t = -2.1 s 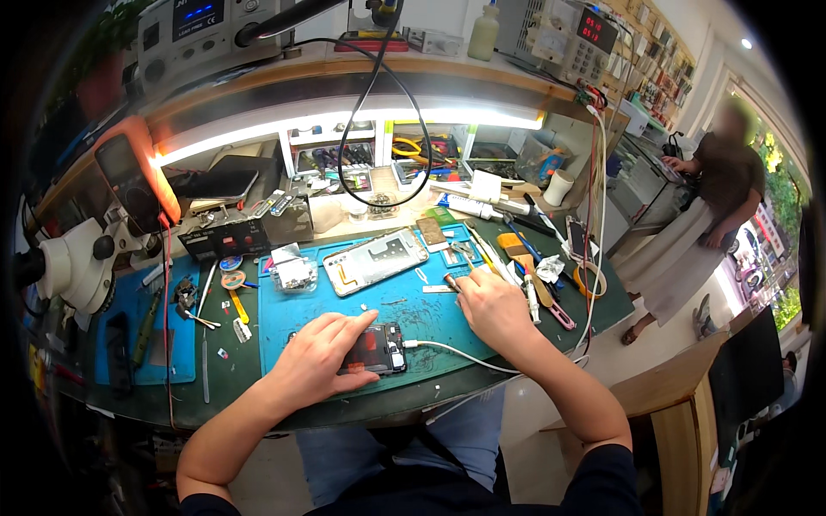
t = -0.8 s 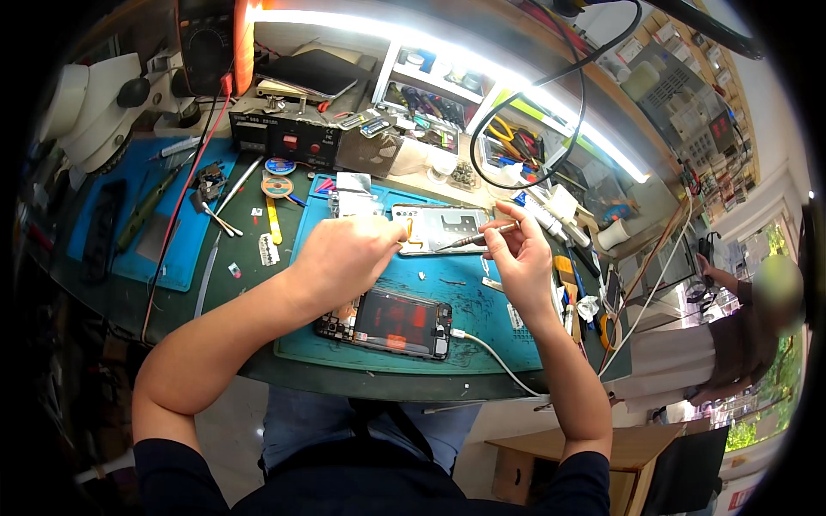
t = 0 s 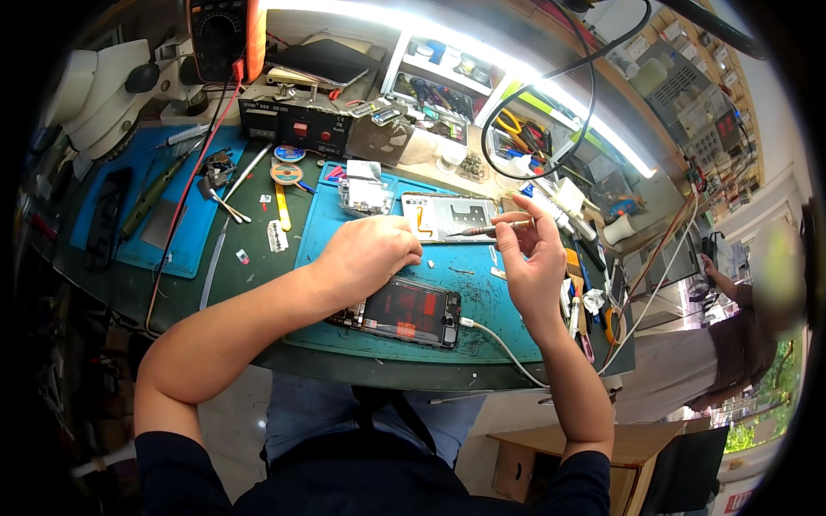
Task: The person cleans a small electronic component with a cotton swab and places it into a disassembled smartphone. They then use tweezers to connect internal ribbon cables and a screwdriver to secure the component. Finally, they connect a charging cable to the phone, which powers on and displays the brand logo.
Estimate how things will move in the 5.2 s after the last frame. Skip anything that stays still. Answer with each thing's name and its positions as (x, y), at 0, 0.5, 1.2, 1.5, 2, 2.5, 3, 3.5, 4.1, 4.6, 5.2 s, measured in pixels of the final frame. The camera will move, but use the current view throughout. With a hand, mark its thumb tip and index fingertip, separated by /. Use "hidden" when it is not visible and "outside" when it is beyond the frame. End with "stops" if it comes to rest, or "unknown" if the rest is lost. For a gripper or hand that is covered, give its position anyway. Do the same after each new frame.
slim copper and silver precision screwdriver: (488, 228) (479, 247) (492, 276) (484, 280) (477, 276) (466, 274) (470, 270) (475, 271) (473, 265) (469, 271) (466, 274)
left hand: (414, 262)/(414, 255) (425, 266)/(418, 256) (431, 300)/(448, 291) (429, 302)/(447, 293) (403, 249)/(403, 240) (397, 249)/(394, 242) (402, 243)/(400, 236) (416, 267)/(424, 258) stops
right hand: (499, 227)/(511, 198) (493, 244)/(502, 208) (496, 274)/(500, 237) (482, 285)/(478, 252) (476, 270)/(488, 212) (463, 273)/(459, 214) (467, 270)/(470, 211) stops

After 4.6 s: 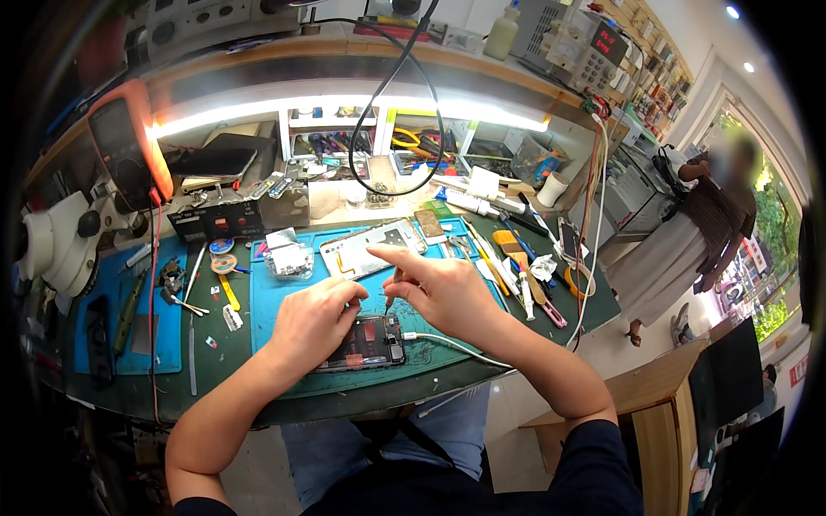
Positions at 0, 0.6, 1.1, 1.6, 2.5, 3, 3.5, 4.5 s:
slim copper and silver precision screwdriver: (392, 292) (390, 295) (398, 277) (414, 275) (418, 341) (413, 341) (411, 339) hidden
left hand: (356, 309)/(360, 299) (356, 305)/(359, 298) (363, 307)/(366, 292) (370, 304)/(373, 285) (377, 361)/(399, 343) (346, 294)/(348, 282) (365, 260)/(361, 255) (369, 258)/(367, 251)
right hand: (394, 292)/(372, 242) (390, 290)/(370, 242) (396, 281)/(392, 225) (415, 277)/(425, 221) (421, 347)/(397, 313) (412, 352)/(390, 300) (418, 346)/(385, 297) (397, 354)/(361, 308)

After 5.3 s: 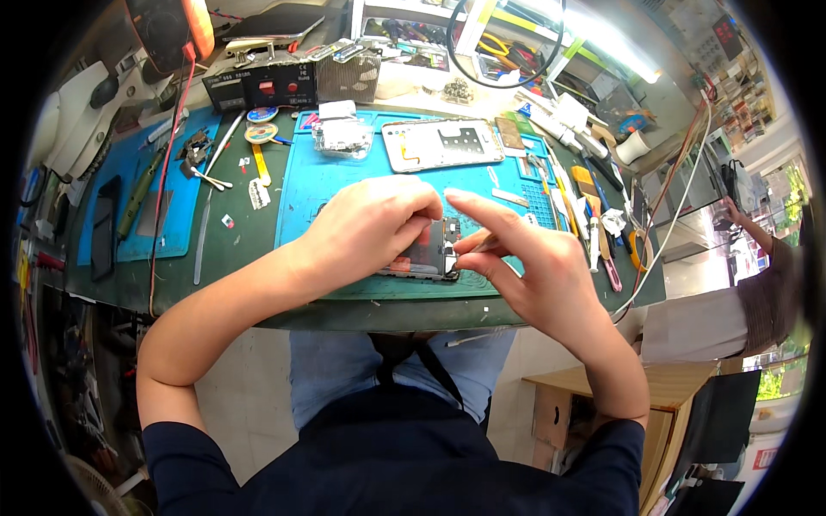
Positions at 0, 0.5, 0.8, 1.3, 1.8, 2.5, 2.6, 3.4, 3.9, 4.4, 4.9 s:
slim copper and silver precision screwdriver: (483, 245) (482, 247) (480, 248) (483, 247) (481, 244) (483, 241) (482, 243) (508, 210) (512, 208) (500, 198) (496, 197)
left hand: (422, 221)/(428, 215) (421, 219)/(425, 215) (422, 223)/(426, 216) (423, 221)/(427, 213) (424, 222)/(428, 215) (424, 222)/(428, 216) (424, 224)/(427, 218) (438, 235)/(446, 216) (439, 227)/(443, 208) (432, 235)/(462, 211) (426, 222)/(449, 192)
right hand: (473, 258)/(451, 194) (476, 261)/(457, 193) (473, 264)/(456, 195) (475, 259)/(456, 196) (473, 261)/(454, 190) (474, 261)/(459, 191) (473, 262)/(461, 189) (503, 214)/(529, 141) (510, 212)/(533, 159) (495, 201)/(502, 158) (487, 205)/(483, 150)

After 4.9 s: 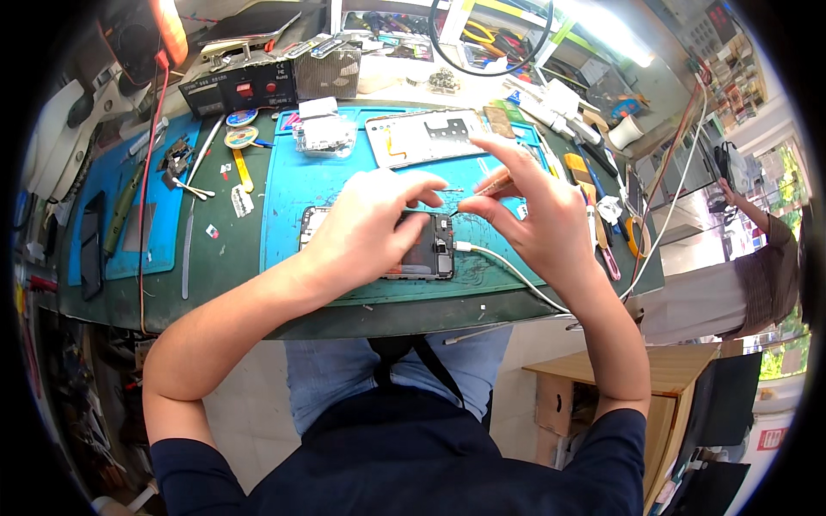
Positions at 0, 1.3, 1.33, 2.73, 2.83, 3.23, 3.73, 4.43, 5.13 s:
slim copper and silver precision screwdriver: (488, 191) (475, 183) (476, 181) (471, 134) (466, 139) (462, 148) (470, 176) (497, 186) (499, 184)
left hand: (416, 220)/(438, 187) (404, 196)/(402, 190) (404, 196)/(401, 190) (378, 158)/(375, 155) (382, 160)/(377, 156) (409, 184)/(412, 165) (409, 205)/(407, 196) (429, 213)/(427, 214) (425, 205)/(423, 213)
right hand: (479, 199)/(473, 142) (466, 189)/(457, 118) (462, 187)/(456, 116) (478, 126)/(489, 92) (473, 130)/(482, 96) (467, 140)/(481, 94) (474, 174)/(478, 111) (501, 186)/(517, 127) (504, 185)/(516, 132)

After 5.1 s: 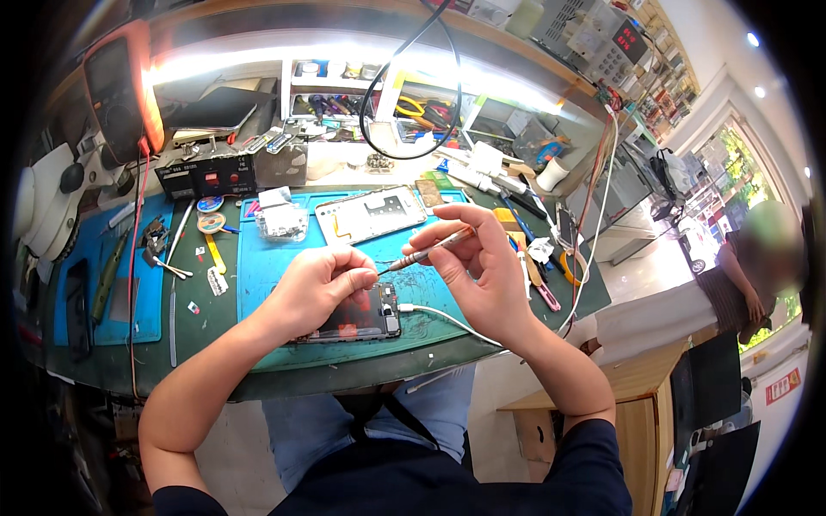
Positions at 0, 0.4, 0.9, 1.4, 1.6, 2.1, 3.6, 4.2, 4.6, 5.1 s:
slim copper and silver precision screwdriver: (425, 253) (423, 266) (405, 278) (405, 276) (399, 279) (395, 280) (393, 281) (401, 272) (397, 276) (386, 311)
left hand: (371, 276)/(370, 283) (379, 297)/(392, 285) (378, 303)/(387, 295) (377, 305)/(383, 298) (376, 308)/(381, 300) (373, 304)/(379, 298) (373, 300)/(379, 293) (375, 300)/(379, 293) (373, 299)/(378, 293) (335, 244)/(342, 237)
right hand: (429, 253)/(435, 208) (425, 263)/(425, 218) (407, 282)/(392, 240) (401, 280)/(389, 226) (398, 282)/(381, 229) (396, 285)/(378, 226) (400, 275)/(376, 221) (397, 277)/(381, 218) (399, 280)/(376, 220) (387, 319)/(372, 303)

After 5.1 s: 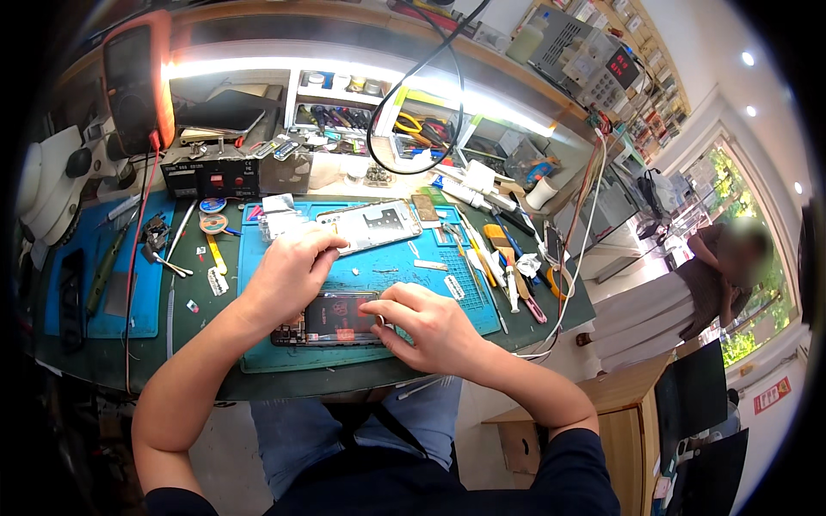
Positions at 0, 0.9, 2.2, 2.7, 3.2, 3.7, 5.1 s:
slim copper and silver precision screwdriver: (382, 317) (410, 224) (415, 278) (406, 283) (400, 280) stops
left hand: (335, 251)/(342, 245) (332, 254)/(337, 240) (366, 312)/(385, 299) (366, 309)/(384, 300) (365, 302)/(377, 296) stops
right hand: (383, 325)/(370, 309) (413, 215)/(422, 187) (412, 283)/(408, 237) (404, 290)/(395, 253) (403, 285)/(384, 232) (394, 285)/(386, 225) (402, 278)/(390, 229)

